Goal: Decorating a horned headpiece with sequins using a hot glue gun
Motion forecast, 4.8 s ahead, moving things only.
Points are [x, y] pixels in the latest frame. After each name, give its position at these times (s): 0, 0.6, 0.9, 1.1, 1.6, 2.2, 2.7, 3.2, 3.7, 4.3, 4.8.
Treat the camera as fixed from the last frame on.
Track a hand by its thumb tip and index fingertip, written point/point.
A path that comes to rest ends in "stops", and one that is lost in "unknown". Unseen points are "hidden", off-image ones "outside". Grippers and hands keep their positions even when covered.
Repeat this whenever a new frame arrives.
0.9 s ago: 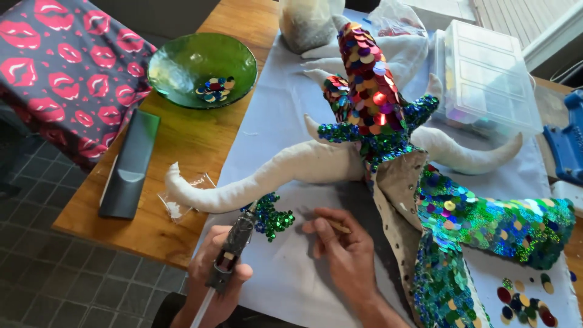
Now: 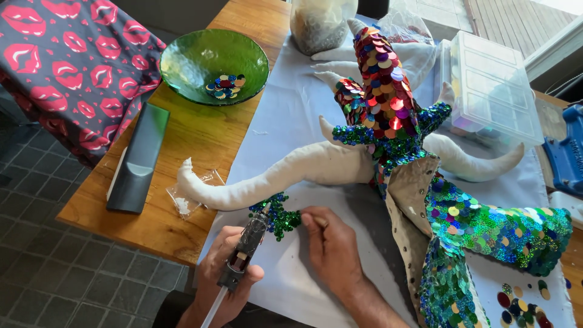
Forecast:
black hot glue gun: [246, 248] [318, 191] [342, 162] [346, 160] [346, 157] [340, 164] [324, 188] [319, 185] [312, 192] [252, 235] [238, 245]
wooden sequin picker tool: [317, 220] [359, 227] [363, 233] [362, 233] [363, 233] [392, 226] [370, 173] [364, 167] [366, 168] [384, 268] [317, 202]
left hand: [258, 269]/[259, 239] [332, 218]/[319, 207] [353, 175]/[335, 182] [356, 173]/[333, 184] [357, 170]/[336, 180] [352, 180]/[336, 186] [333, 211]/[330, 203] [327, 207]/[325, 200] [321, 214]/[321, 207] [260, 255]/[269, 236] [245, 270]/[260, 241]
right hand: [307, 219]/[302, 215] [357, 225]/[349, 220] [361, 231]/[353, 226] [361, 232]/[351, 225] [361, 233]/[351, 225] [384, 222]/[384, 208] [361, 173]/[374, 155] [356, 166]/[369, 150] [357, 171]/[370, 155] [357, 264]/[352, 272] [305, 203]/[300, 203]

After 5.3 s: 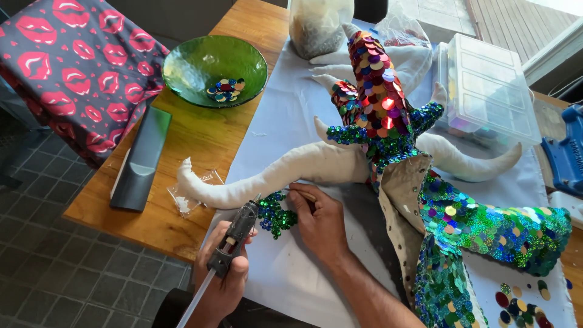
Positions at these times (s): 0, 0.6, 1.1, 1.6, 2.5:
black hot glue gun: [234, 239] [236, 237] [310, 209] [348, 180] [347, 179]
wooden sequin picker tool: [304, 194] [306, 193] [357, 238] [376, 234] [373, 227]
left hand: [240, 259]/[253, 239] [244, 257]/[257, 236] [325, 234]/[305, 227] [359, 199]/[332, 182] [358, 195]/[331, 183]
right hand: [293, 195]/[289, 187] [296, 193]/[292, 187] [344, 225]/[350, 216] [364, 223]/[372, 223] [366, 219]/[370, 214]

